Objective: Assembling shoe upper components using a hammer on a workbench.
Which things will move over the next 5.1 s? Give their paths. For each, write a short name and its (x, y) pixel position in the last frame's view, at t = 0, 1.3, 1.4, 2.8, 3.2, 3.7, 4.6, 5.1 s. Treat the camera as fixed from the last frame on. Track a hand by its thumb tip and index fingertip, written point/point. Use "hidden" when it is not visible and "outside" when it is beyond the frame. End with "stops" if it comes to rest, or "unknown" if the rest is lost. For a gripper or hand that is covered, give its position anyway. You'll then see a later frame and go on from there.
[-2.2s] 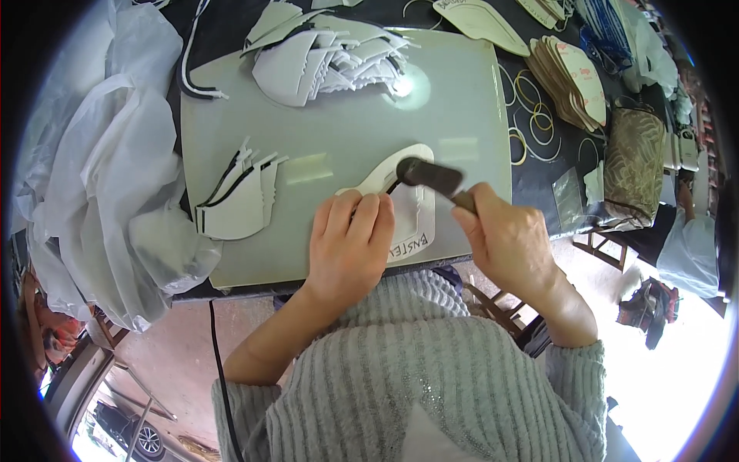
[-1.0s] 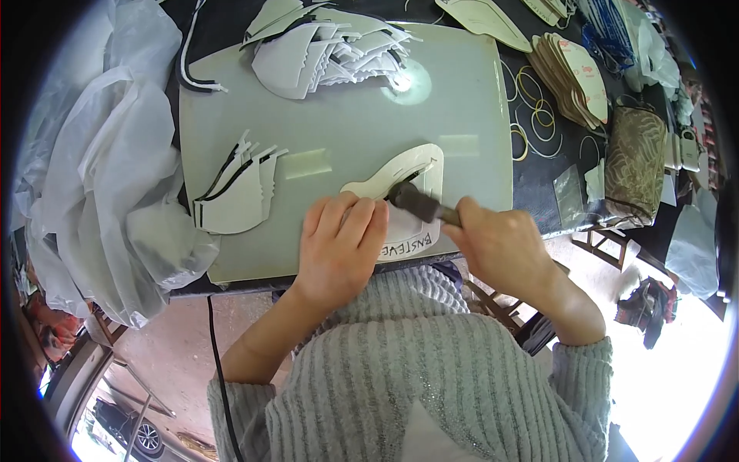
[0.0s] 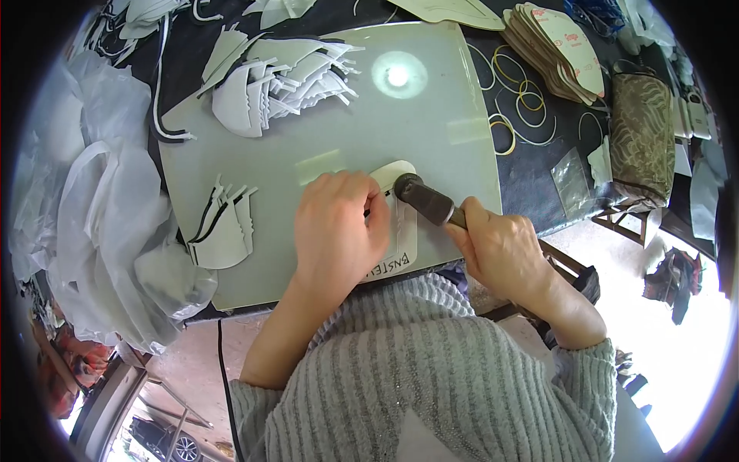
wooden-handled hammer: (443, 210) (433, 223) (429, 226) (408, 235) (394, 237) (384, 229) (449, 202) (448, 151)
cream lettered cardboard template: (394, 222) (358, 241) (358, 244) (349, 234) (345, 235) (348, 236) (357, 239) (357, 239)
white shoe upper piece with black trim: (394, 224) (382, 241) (381, 244) (380, 239) (383, 235) (382, 238) (380, 233) (416, 210)
left hand: (370, 195)/(370, 199) (353, 256)/(354, 235) (354, 255)/(355, 234) (343, 248)/(345, 238) (344, 252)/(329, 249) (338, 250)/(321, 245) (349, 245)/(342, 225) (421, 224)/(393, 224)
right hand: (445, 230)/(474, 226) (424, 247)/(459, 238) (424, 245)/(459, 238) (427, 249)/(452, 229) (415, 255)/(436, 233) (397, 249)/(427, 233) (457, 216)/(483, 217) (448, 165)/(433, 192)

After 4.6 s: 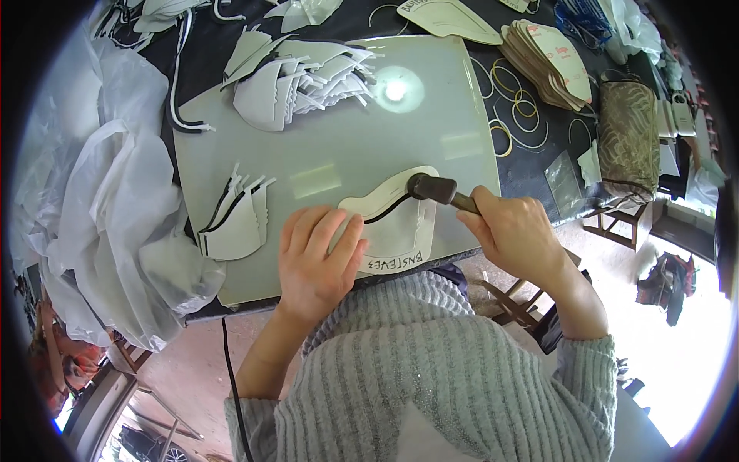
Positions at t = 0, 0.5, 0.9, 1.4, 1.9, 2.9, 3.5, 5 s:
wooden-handled hammer: (455, 199) (455, 151) (435, 144) (417, 131) (416, 127) (414, 127) (431, 137) (430, 136)
white shoe upper piece with black trim: (391, 226) (423, 208) (252, 232) (230, 239) stops
small stack of white shoe upper pieces: (248, 51) (248, 51) (248, 51) (248, 51) (240, 35) (269, 59) (339, 161) (332, 107)
left hand: (360, 239)/(355, 219) (428, 220)/(401, 221) (230, 226)/(226, 260) (208, 67)/(198, 94) (235, 49)/(223, 30) (262, 65)/(251, 53) (335, 171)/(319, 149) (376, 217)/(355, 191)
right hand: (462, 211)/(486, 212) (455, 163)/(440, 189) (440, 153)/(429, 180) (419, 142)/(420, 173) (421, 140)/(418, 175) (415, 139)/(414, 172) (437, 147)/(428, 177) (433, 148)/(424, 179)

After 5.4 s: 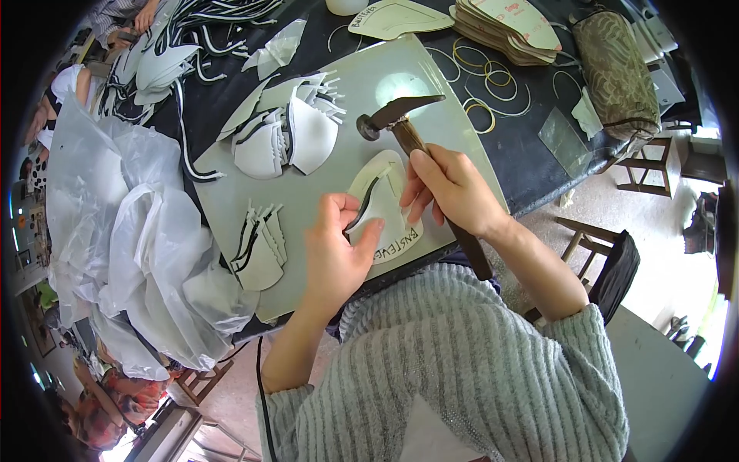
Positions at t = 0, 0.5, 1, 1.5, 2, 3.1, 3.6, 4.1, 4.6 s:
wooden-handled hammer: (408, 136) (398, 155) (399, 154) (396, 153) (404, 134) (402, 132) (401, 133) (398, 146) (395, 161)
cream lettered cardboard template: (386, 210) (386, 210) (379, 216) (377, 214) (377, 210) (389, 215) (390, 216) (392, 218) (392, 226)
left hand: (377, 220)/(354, 205) (369, 220)/(346, 200) (357, 226)/(335, 207) (363, 268)/(352, 246) (378, 273)/(375, 247) (366, 195)/(370, 169) (378, 218)/(379, 183) (382, 227)/(369, 182) (382, 223)/(372, 183)
right hand: (412, 154)/(414, 183) (406, 170)/(409, 196) (407, 168)/(409, 195) (405, 169)/(410, 196) (412, 144)/(414, 172) (408, 143)/(411, 171) (406, 147)/(411, 173) unknown

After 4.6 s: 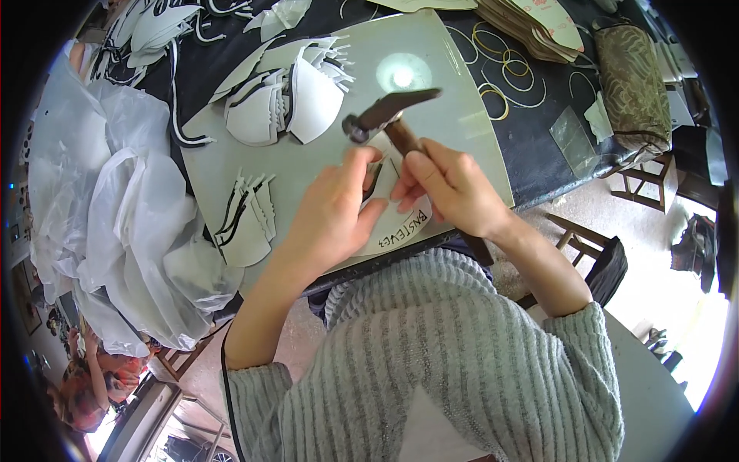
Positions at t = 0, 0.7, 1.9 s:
wooden-handled hammer: (401, 136) (396, 146) (418, 147)
white shoe upper piece with black trim: (387, 196) (375, 207) (380, 206)
left hand: (380, 201)/(373, 158) (358, 228)/(338, 197) (366, 224)/(353, 201)
right hand: (413, 148)/(411, 175) (402, 162)/(405, 185) (421, 171)/(430, 192)

